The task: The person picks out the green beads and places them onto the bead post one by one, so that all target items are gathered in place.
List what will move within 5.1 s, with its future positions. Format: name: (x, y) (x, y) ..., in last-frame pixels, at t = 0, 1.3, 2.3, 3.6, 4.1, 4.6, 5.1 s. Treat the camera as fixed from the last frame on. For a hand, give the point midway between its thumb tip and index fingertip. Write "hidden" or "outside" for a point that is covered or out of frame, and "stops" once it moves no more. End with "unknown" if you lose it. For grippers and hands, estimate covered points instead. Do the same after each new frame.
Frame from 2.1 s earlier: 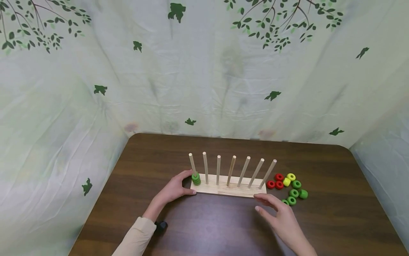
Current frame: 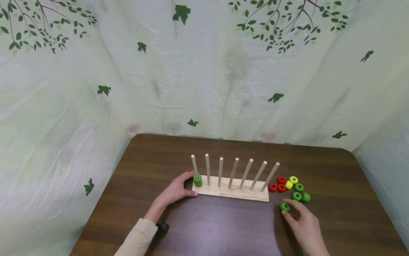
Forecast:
green wooden bead: (285, 207) (255, 183) (219, 168) (194, 153) (194, 155) (193, 156) (197, 177)
right hand: (277, 205) (246, 185) (212, 171) (187, 155) stops

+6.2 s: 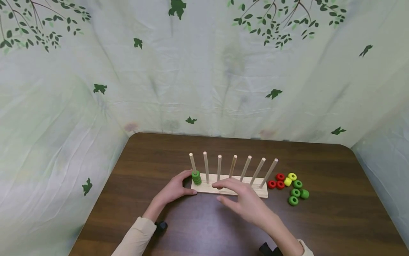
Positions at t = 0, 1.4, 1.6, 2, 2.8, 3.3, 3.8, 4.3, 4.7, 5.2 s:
green wooden bead: (293, 201) (293, 201) (293, 201) (295, 197) (293, 196) (287, 186) (271, 184) (249, 183) (233, 180) (218, 171)
right hand: (209, 192) (282, 196) (286, 196) (286, 197) (286, 195) (279, 188) (263, 186) (242, 186) (227, 183) (212, 174)

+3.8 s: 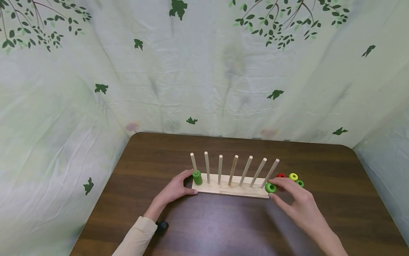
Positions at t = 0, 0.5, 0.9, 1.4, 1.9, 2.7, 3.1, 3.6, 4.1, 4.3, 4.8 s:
green wooden bead: (271, 188) (248, 186) (233, 183) (218, 173) (205, 159) (192, 152) (192, 154) (196, 171) stops
right hand: (262, 189) (241, 189) (226, 186) (211, 177) (197, 162) (185, 154) (185, 157) (186, 156) (190, 176) (197, 188) (213, 201)

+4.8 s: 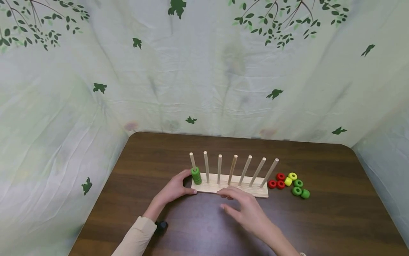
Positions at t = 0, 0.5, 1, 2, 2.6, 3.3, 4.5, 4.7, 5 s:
green wooden bead: (305, 193) (305, 193) (305, 193) (310, 191) (312, 196) (311, 197) (288, 190) (284, 190) (278, 189)
right hand: (213, 201) (240, 205) (270, 203) (303, 188) (302, 194) (302, 196) (279, 189) (276, 189) (269, 190)

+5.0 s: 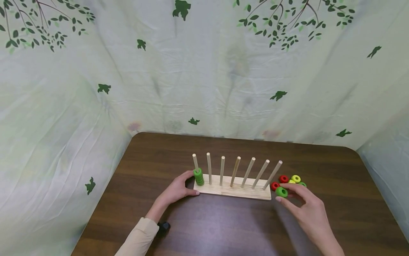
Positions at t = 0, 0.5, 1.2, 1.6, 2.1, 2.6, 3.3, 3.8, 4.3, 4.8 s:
green wooden bead: (282, 192) (270, 190) (250, 180) (239, 172) (222, 159) (205, 154) (194, 155) (194, 156) (197, 170) (197, 170)
right hand: (272, 192) (261, 193) (242, 184) (232, 176) (214, 164) (197, 158) (186, 158) (187, 159) (188, 159) (199, 183)

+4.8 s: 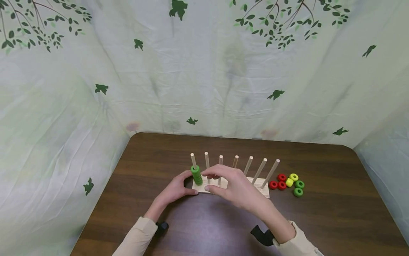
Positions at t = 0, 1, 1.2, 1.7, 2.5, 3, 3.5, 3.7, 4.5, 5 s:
green wooden bead: (298, 192) (298, 192) (298, 192) (298, 192) (298, 192) (297, 193) (296, 190) (295, 189) (283, 185) (267, 184)
right hand: (197, 182) (242, 200) (255, 199) (282, 197) (289, 190) (289, 192) (288, 189) (287, 187) (275, 187) (260, 187)

